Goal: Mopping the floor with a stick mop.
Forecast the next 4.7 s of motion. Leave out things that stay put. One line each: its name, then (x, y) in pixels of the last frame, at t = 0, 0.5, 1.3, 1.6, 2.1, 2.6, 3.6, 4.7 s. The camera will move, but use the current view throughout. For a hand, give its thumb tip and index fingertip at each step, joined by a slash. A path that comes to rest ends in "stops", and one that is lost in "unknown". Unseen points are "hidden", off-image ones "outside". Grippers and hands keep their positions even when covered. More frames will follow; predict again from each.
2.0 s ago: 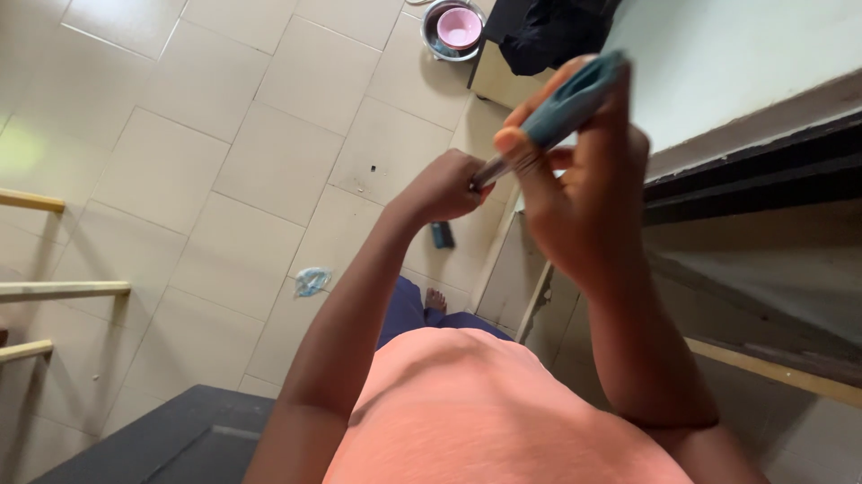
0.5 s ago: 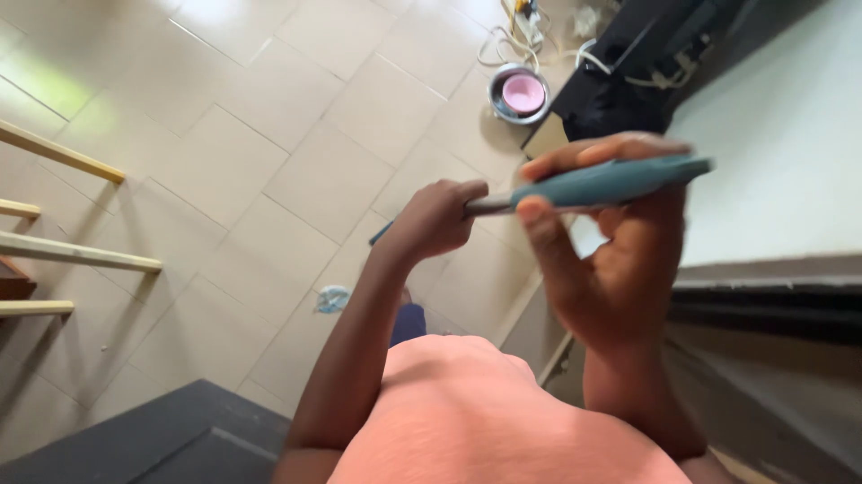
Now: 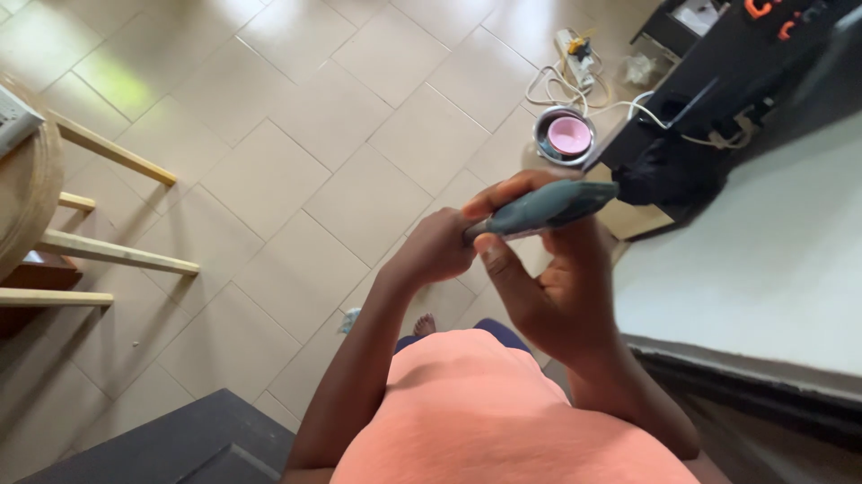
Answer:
teal-handled stick mop: (471, 234) (468, 204) (537, 167) (536, 168) (529, 183) (532, 194) (643, 115) (665, 115)
left hand: (475, 243)/(478, 240) (471, 216)/(468, 220) (515, 178)/(520, 158) (511, 189)/(513, 179) (507, 203)/(513, 187) (510, 209)/(518, 194) (606, 132)/(603, 121) (626, 138)/(621, 134)
right hand: (482, 240)/(489, 205) (476, 182)/(484, 154) (592, 140)/(593, 117) (603, 144)/(603, 118) (599, 164)/(598, 139) (596, 183)/(599, 162) (756, 82)/(753, 55) (751, 27)/outside

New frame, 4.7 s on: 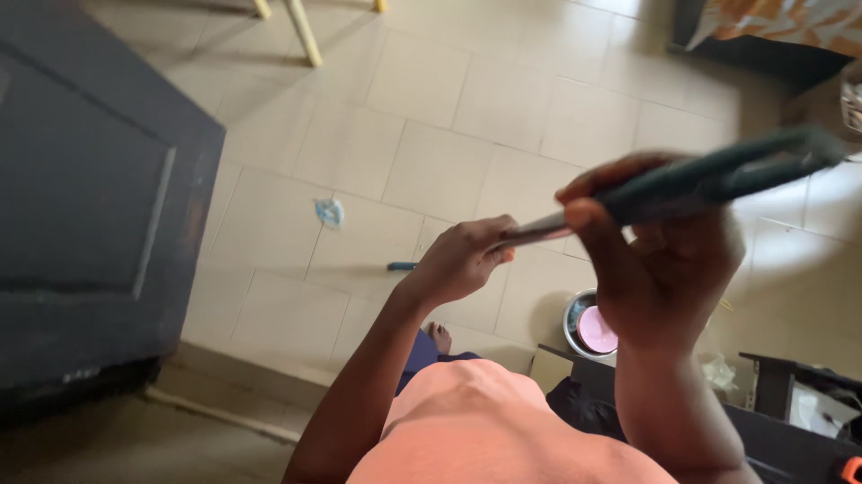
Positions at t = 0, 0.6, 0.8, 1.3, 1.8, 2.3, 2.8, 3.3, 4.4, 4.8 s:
teal-handled stick mop: (509, 238) (474, 260) (471, 258) (493, 257) (434, 277) (413, 278) (347, 302) (305, 327) (264, 344) (263, 357)
left hand: (506, 252)/(507, 245) (470, 266)/(467, 265) (470, 261)/(464, 254) (494, 253)/(488, 239) (437, 279)/(434, 273) (433, 268)/(427, 254) (372, 293)/(362, 275) (343, 306)/(331, 295) (317, 305)/(303, 290) (313, 323)/(302, 307)
right hand: (575, 205)/(613, 175) (513, 198)/(545, 168) (497, 224)/(524, 189) (534, 249)/(595, 195) (458, 220)/(491, 181) (426, 268)/(473, 205) (345, 256)/(371, 201) (271, 323)/(250, 287) (199, 381)/(165, 348) (224, 349)/(204, 307)

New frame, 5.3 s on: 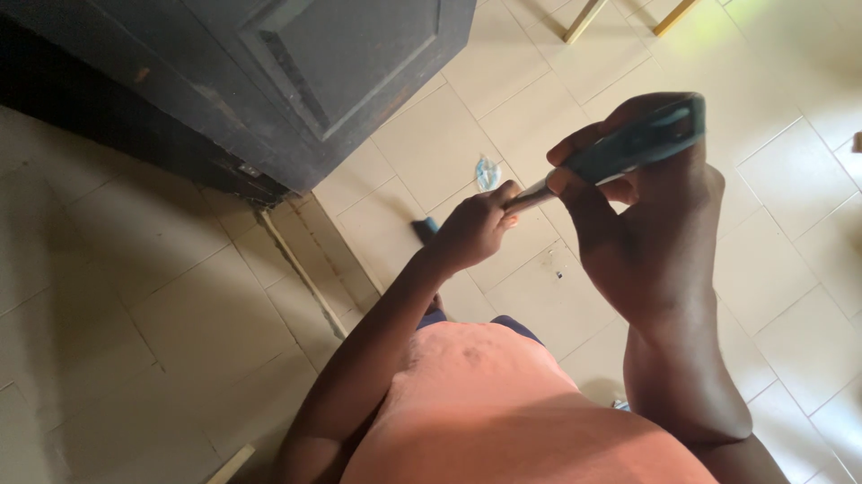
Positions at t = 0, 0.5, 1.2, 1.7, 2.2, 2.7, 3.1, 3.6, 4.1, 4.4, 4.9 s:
teal-handled stick mop: (513, 204) (543, 206) (473, 196) (489, 197) (433, 177) (439, 175) (427, 161) (423, 144) (416, 144) (427, 138) (441, 108)
left hand: (517, 218)/(515, 201) (547, 217)/(549, 200) (469, 206)/(472, 190) (501, 204)/(499, 192) (444, 187)/(446, 175) (454, 189)/(453, 169) (432, 179)/(433, 157) (437, 162)/(435, 141) (417, 169)/(427, 146) (427, 158)/(436, 144) (442, 130)/(456, 123)
right hand: (563, 167)/(608, 123) (577, 185)/(602, 165) (537, 138)/(589, 93) (502, 182)/(504, 167) (519, 117)/(583, 72) (475, 110)/(519, 69) (489, 82)/(544, 32) (471, 70)/(529, 16) (485, 62)/(537, 19) (475, 75)/(520, 44) (481, 55)/(527, 40)

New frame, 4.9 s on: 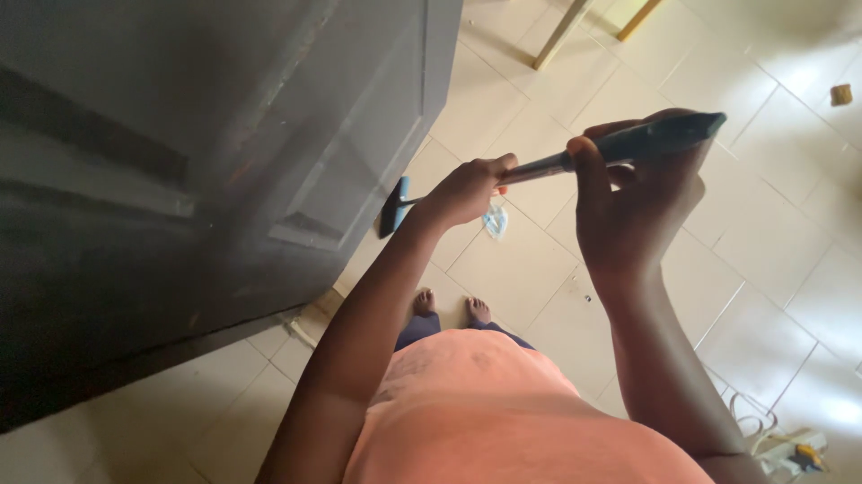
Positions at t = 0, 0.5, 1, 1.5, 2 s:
teal-handled stick mop: (508, 176) (489, 153) (471, 145) (486, 135) (511, 133)
left hand: (492, 185)/(506, 176) (495, 179)/(508, 170) (462, 168)/(480, 158) (491, 169)/(501, 150) (512, 171)/(524, 148)
right hand: (579, 141)/(636, 125) (543, 94)/(618, 75) (577, 87)/(642, 86) (522, 76)/(567, 53) (506, 117)/(539, 95)

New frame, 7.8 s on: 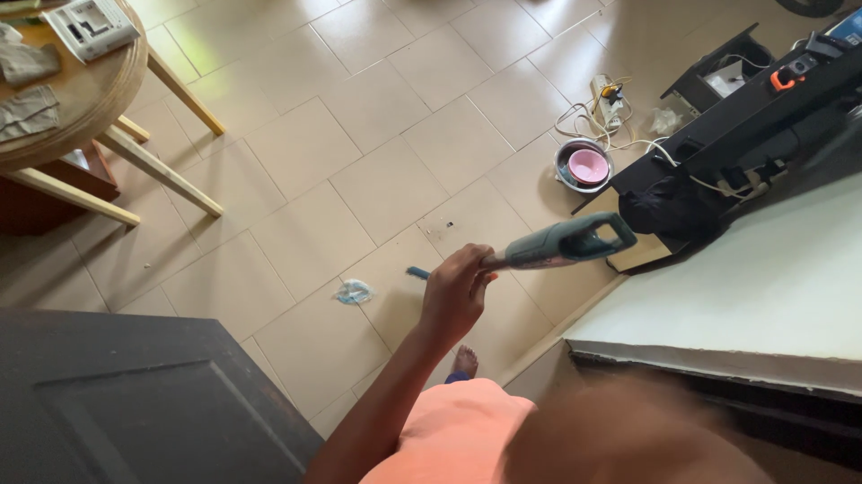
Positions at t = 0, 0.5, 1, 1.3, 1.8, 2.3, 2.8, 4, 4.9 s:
teal-handled stick mop: (490, 263) (493, 255) (481, 267) (460, 257) (467, 277) (433, 252) (421, 256) (400, 257) (412, 251)
crumpled blue and white wrapper: (354, 292) (354, 292) (354, 292) (354, 292) (354, 292) (354, 292) (325, 300) (395, 234) (395, 234)
left hand: (492, 273)/(490, 251) (497, 270)/(497, 249) (476, 279)/(485, 265) (456, 265)/(461, 251) (467, 287)/(469, 273) (434, 256)/(437, 243) (425, 262)/(431, 251) (422, 267)/(424, 246) (430, 257)/(431, 239)
right hand: outside/(700, 405) (534, 225)/(570, 188) (517, 237)/(558, 201) (493, 262)/(525, 230) (501, 262)/(535, 212) (450, 260)/(476, 222) (462, 179)/(527, 147) (384, 251)/(429, 186) (413, 265)/(440, 230)

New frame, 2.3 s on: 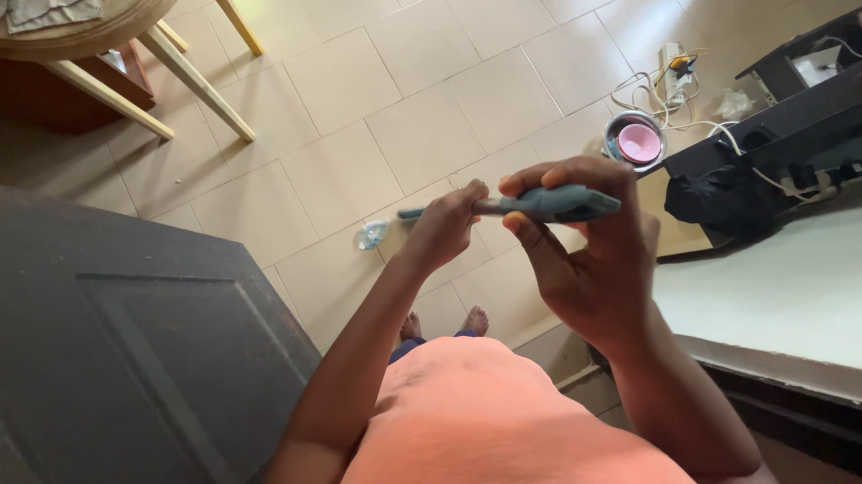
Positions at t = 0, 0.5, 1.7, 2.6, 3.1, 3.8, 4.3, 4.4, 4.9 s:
teal-handled stick mop: (482, 207) (471, 208) (450, 205) (461, 202) (536, 210) (652, 157) (647, 143) (646, 138) (712, 154)
crumpled blue and white wrapper: (373, 234) (367, 236) (429, 187) stops
left hand: (475, 214)/(482, 200) (467, 217)/(476, 207) (463, 222)/(469, 200) (472, 213)/(477, 194) (528, 227)/(538, 208) (609, 180)/(628, 164) (603, 163)/(617, 149) (599, 158)/(614, 145) (666, 188)/(684, 164)
right hand: (511, 216)/(553, 177) (549, 124)/(644, 94) (450, 190)/(520, 120) (472, 214)/(516, 177) (581, 174)/(653, 132) (807, 103)/outside (771, 109)/outside (772, 109)/outside outside

